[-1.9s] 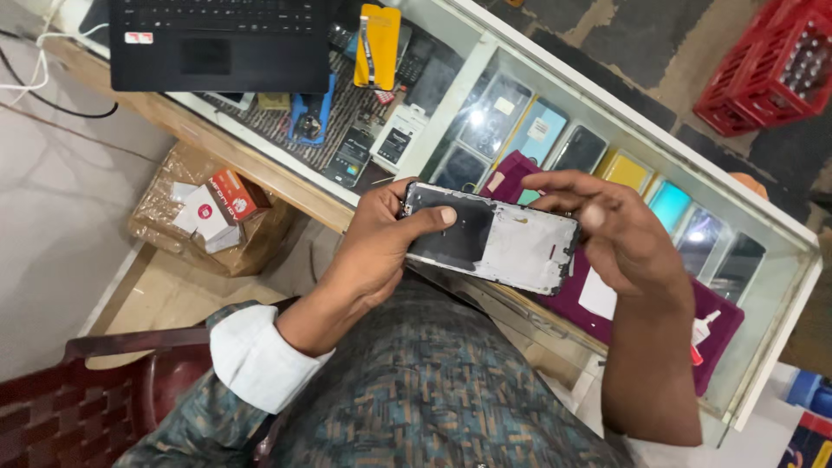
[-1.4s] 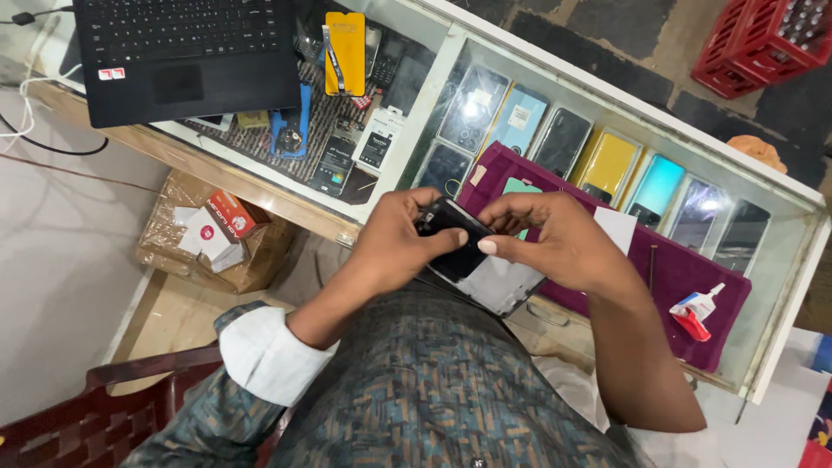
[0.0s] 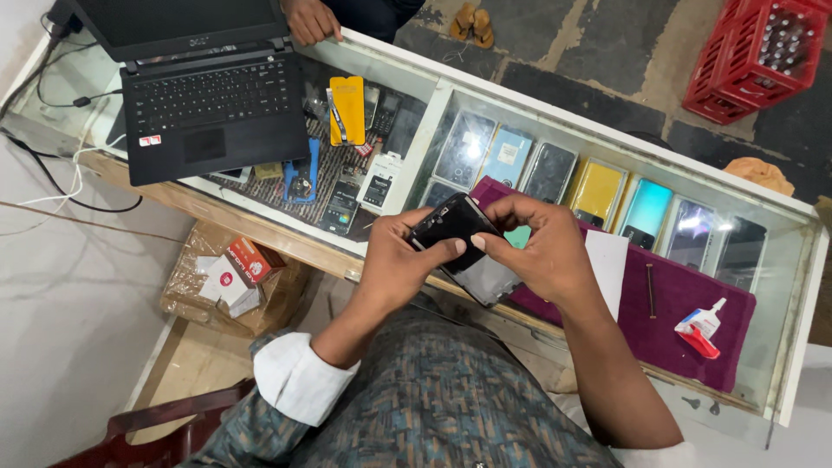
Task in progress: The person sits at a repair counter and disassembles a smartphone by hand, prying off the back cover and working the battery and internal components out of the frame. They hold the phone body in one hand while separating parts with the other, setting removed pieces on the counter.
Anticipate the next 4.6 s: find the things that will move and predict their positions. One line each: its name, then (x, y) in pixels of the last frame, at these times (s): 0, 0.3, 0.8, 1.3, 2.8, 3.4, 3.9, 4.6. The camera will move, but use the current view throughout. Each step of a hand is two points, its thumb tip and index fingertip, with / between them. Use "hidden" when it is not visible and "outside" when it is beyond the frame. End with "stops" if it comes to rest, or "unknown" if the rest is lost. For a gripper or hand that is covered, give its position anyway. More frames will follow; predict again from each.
opened smartphone body with battery: (471, 250) (468, 251) (465, 256) (464, 258) (475, 266) (472, 262) (468, 254) (488, 260)
left hand: (462, 246)/(465, 231) (456, 244)/(460, 225) (453, 252)/(454, 236) (455, 254)/(457, 239) (472, 250)/(456, 213) (468, 244)/(451, 207) (463, 241)/(447, 200) (469, 295)/(482, 284)
right hand: (476, 240)/(483, 224) (491, 241)/(502, 205) unknown

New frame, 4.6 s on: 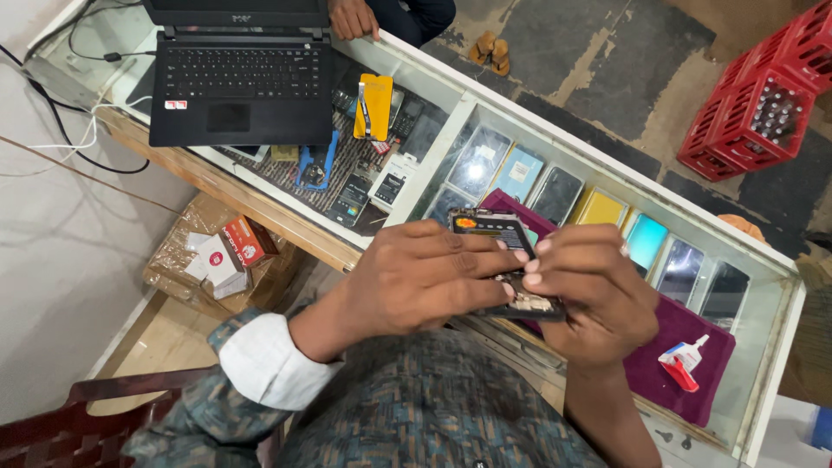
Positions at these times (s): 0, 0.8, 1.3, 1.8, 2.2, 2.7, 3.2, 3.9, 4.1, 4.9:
opened smartphone body with battery: (507, 264) (516, 273) (510, 276) (510, 283) (519, 308) (492, 261) (471, 242) (408, 266) (410, 264) (440, 277)
replacement screen with green back and black-orange front film: (530, 239) (530, 239) (530, 239) (530, 239) (530, 239) hidden hidden (512, 260) (510, 257) (609, 306)
left hand: (484, 294)/(501, 285) (504, 354)/(499, 343) (509, 359)/(520, 350) (511, 355)/(525, 338) (498, 304)/(525, 288) (492, 256)/(501, 213) (460, 222)/(449, 179) (391, 246)/(383, 217) (395, 247)/(389, 217) (426, 250)/(426, 226)
right hand: (512, 279)/(535, 273) (527, 322)/(536, 323) (511, 312)/(542, 315) (507, 325)/(542, 311) (523, 281)/(546, 281) (509, 248)/(520, 225) (519, 246)/(523, 213) (481, 260)/(541, 245) (485, 259)/(550, 238) (640, 337)/(597, 283)

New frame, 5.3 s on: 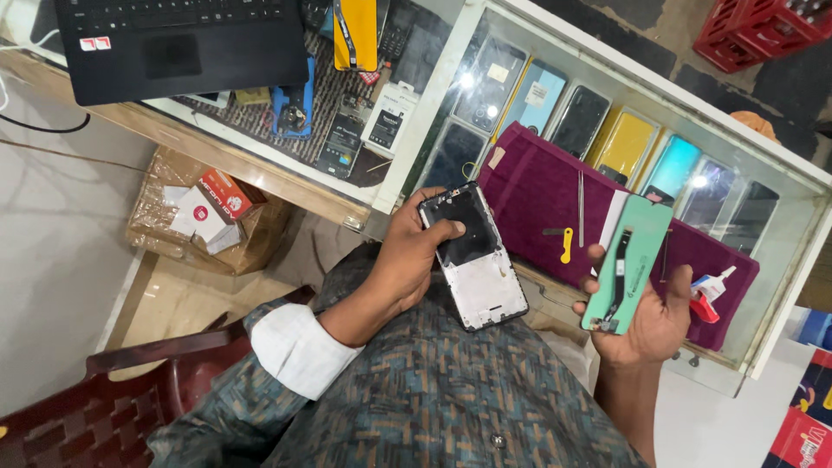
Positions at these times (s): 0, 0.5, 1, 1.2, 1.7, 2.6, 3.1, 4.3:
opened smartphone body with battery: (473, 256) (461, 239) (457, 229) (454, 227) (443, 218) (447, 220) (447, 226) (455, 230)
replacement screen with green back and black-orange front film: (627, 264) (666, 260) (637, 283) (616, 294) (576, 302) (560, 294) (556, 292) (525, 266)
left hand: (461, 226)/(455, 194) (447, 215)/(431, 185) (440, 210)/(420, 181) (438, 207)/(415, 178) (430, 200)/(402, 175) (438, 204)/(409, 177) (441, 209)/(414, 181) (447, 210)/(423, 182)
right hand: (690, 271)/(624, 235) (697, 286)/(652, 230) (588, 331)/(663, 250) (561, 343)/(644, 255) (530, 348)/(607, 263) (523, 344)/(599, 252) (526, 341)/(604, 247) (501, 325)/(571, 217)

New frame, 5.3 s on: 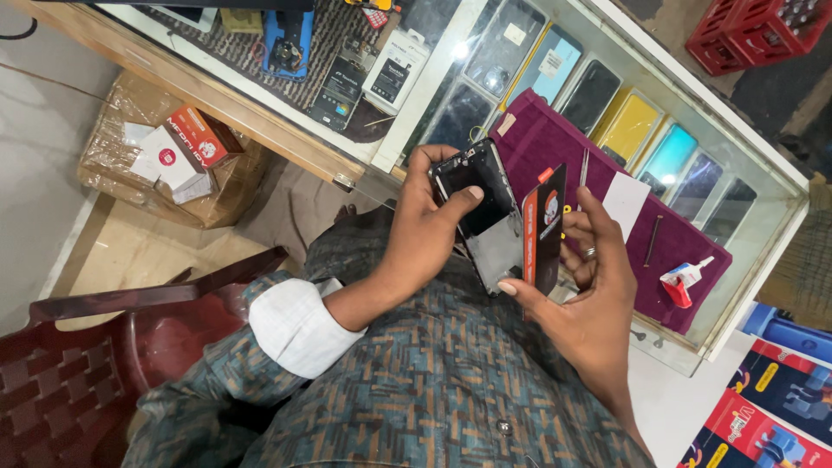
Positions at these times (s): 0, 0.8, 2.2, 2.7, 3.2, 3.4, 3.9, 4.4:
opened smartphone body with battery: (484, 217) (485, 224) (496, 229) (495, 231) (493, 233) (495, 234) (496, 236) (485, 220)
replacement screen with green back and black-orange front film: (543, 234) (512, 228) (502, 226) (501, 228) (499, 230) (501, 231) (500, 233) (489, 216)
left hand: (478, 192)/(460, 157) (440, 158)/(468, 169) (489, 212)/(478, 176) (494, 209)/(478, 179) (495, 210)/(479, 183) (495, 211)/(479, 184) (494, 209)/(479, 185) (455, 168)/(451, 136)
right hand: (502, 283)/(583, 192) (473, 274)/(540, 189) (468, 280)/(527, 189) (467, 282)/(525, 193) (468, 286)/(523, 197) (468, 287)/(524, 199) (462, 294)/(524, 198) (604, 275)/(590, 229)

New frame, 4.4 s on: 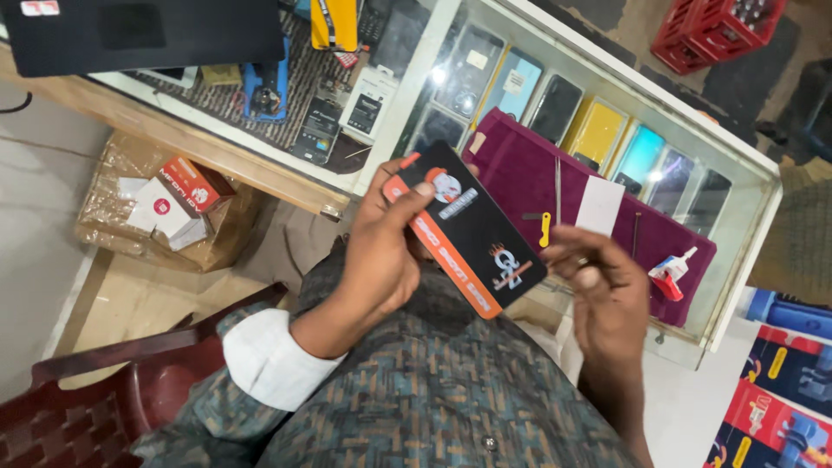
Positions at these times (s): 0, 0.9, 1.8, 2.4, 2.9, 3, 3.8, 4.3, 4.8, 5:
opened smartphone body with battery: (462, 234) (459, 213) (490, 218) (537, 318) (538, 290) (543, 279) (516, 251) (485, 287) (487, 258) (503, 216)
replacement screen with green back and black-orange front film: (464, 230) (460, 209) (491, 210) hidden hidden hidden hidden hidden hidden hidden
left hand: (426, 188)/(421, 159) (429, 173)/(421, 137) (480, 209)/(453, 175) (542, 399)/(542, 409) (530, 372)/(515, 373) (524, 358)/(517, 366) (499, 255)/(497, 255) (484, 286)/(486, 277) (489, 203)/(483, 227) (443, 169)/(482, 178)
right hand: (579, 274)/(564, 232) (525, 264)/(521, 266) (536, 251)/(538, 244) (604, 240)/(548, 240) (566, 258)/(545, 245) (569, 251)/(549, 238) (563, 254)/(546, 233) (529, 266)/(515, 254) (527, 247)/(517, 237) (550, 229)/(537, 219)

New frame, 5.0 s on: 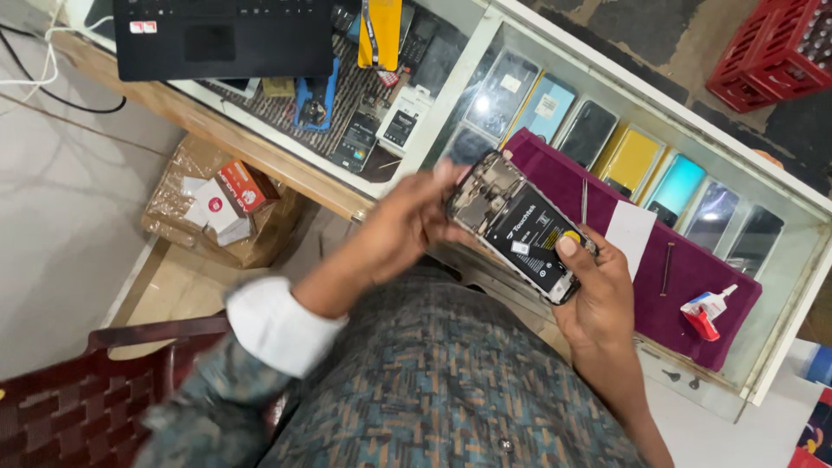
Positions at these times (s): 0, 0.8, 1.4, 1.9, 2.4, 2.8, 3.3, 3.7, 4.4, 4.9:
opened smartphone body with battery: (520, 226) (517, 226) (521, 236) (526, 247) (538, 260) (560, 274) (581, 300) (586, 312) (513, 259) (502, 259)
replacement screen with green back and black-orange front film: hidden hidden hidden hidden hidden (561, 262) (580, 291) (585, 301) hidden hidden
left hand: (457, 169)/(497, 184) (487, 234)/(502, 204) (494, 237)/(511, 217) (503, 252)/(512, 242) (518, 280)/(528, 246) (530, 304)/(548, 239) (526, 334)/(552, 268) (517, 339)/(552, 277) (501, 251)/(512, 238) (490, 238)/(500, 232)
right hand: (565, 241)/(554, 231) (540, 276)/(540, 236) (536, 285)/(540, 245) (541, 279)/(545, 251) (545, 291)/(549, 258) (555, 308)/(553, 271) (538, 307)/(551, 293) (532, 314)/(552, 288) (515, 286)/(519, 254) (531, 254)/(531, 244)

